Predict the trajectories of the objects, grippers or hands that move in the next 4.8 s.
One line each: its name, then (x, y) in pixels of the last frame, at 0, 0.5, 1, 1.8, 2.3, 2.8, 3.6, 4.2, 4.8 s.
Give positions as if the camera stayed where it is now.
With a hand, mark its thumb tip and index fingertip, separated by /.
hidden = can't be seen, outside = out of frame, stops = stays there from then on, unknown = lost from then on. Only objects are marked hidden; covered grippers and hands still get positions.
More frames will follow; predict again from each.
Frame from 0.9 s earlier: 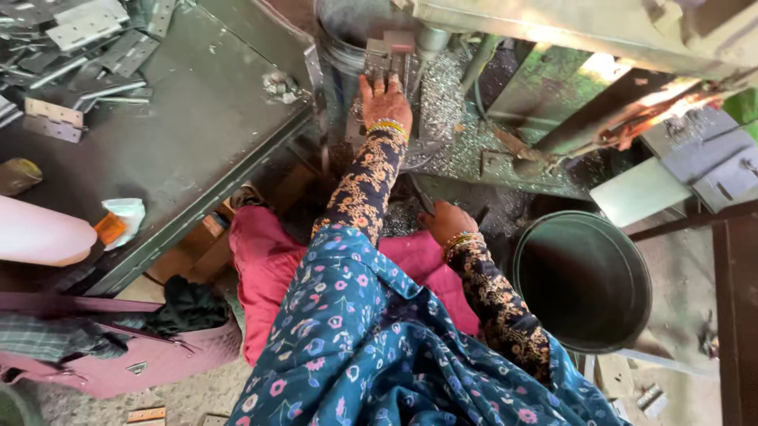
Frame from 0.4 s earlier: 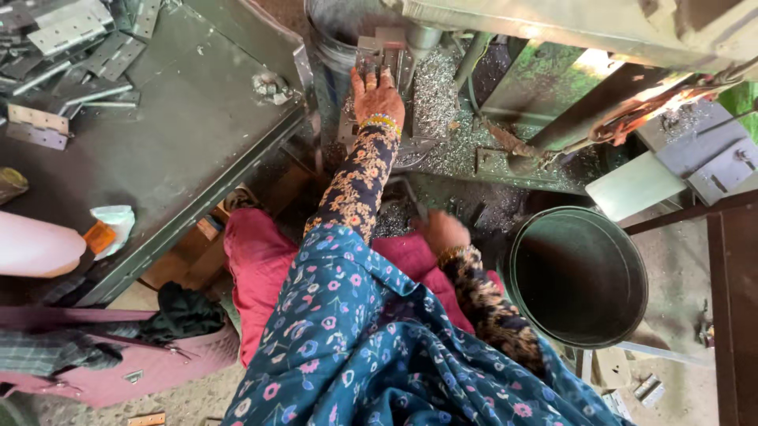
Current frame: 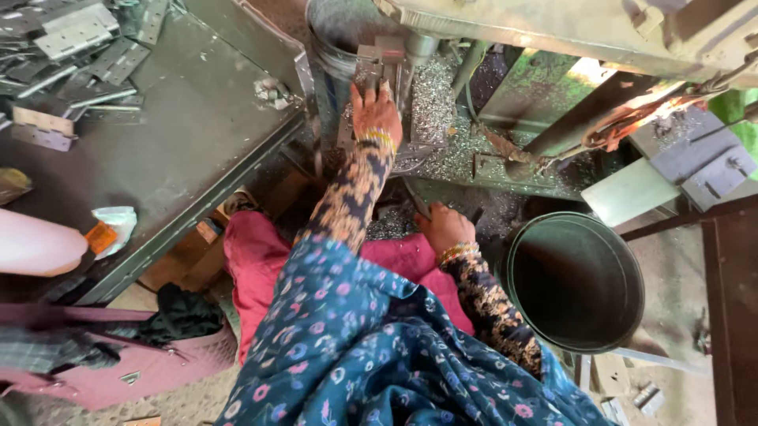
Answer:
dark metal lever handle: (418, 201) (415, 200) (414, 205) (421, 197) (421, 222) (436, 198) (424, 202) (420, 202) (416, 201)
steel hinge: hidden (394, 83) (378, 81) (381, 72) (382, 64) hidden hidden hidden hidden
small bunch of steel hinges: hidden hidden hidden hidden hidden (181, 108) (198, 143) (191, 145) (191, 145)
steel hinge: hidden hidden hidden hidden hidden hidden hidden (399, 174) (393, 77)
left hand: (396, 115)/(386, 105) (404, 107)/(401, 99) (398, 125)/(389, 115) (398, 114)/(395, 112) (398, 105)/(394, 97) (194, 99)/(168, 85) (214, 129)/(210, 122) (402, 192)/(404, 191) (400, 146)/(381, 126)
right hand: (418, 220)/(433, 218) (412, 214)/(426, 206) (414, 225)/(428, 225) (420, 223)/(436, 229) (422, 227)/(435, 223) (447, 197)/(458, 189) (422, 213)/(436, 195) (403, 207)/(406, 179) (414, 217)/(427, 197)

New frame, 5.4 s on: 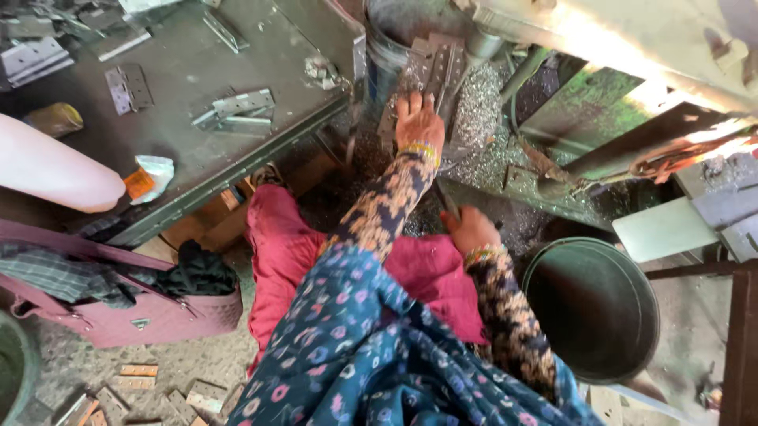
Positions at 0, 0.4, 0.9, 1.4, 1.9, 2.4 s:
steel hinge: hidden hidden hidden (432, 119) (428, 106) (422, 87)
left hand: (431, 119)/(427, 112) (434, 111)/(430, 107) (437, 102)/(433, 92) (429, 140)/(424, 124) (443, 122)/(434, 119) (437, 130)/(428, 129)
right hand: (437, 223)/(453, 224) (439, 224)/(453, 224) (438, 227)/(452, 224) (457, 195)/(468, 187) (439, 211)/(454, 208) (440, 212)/(457, 207)

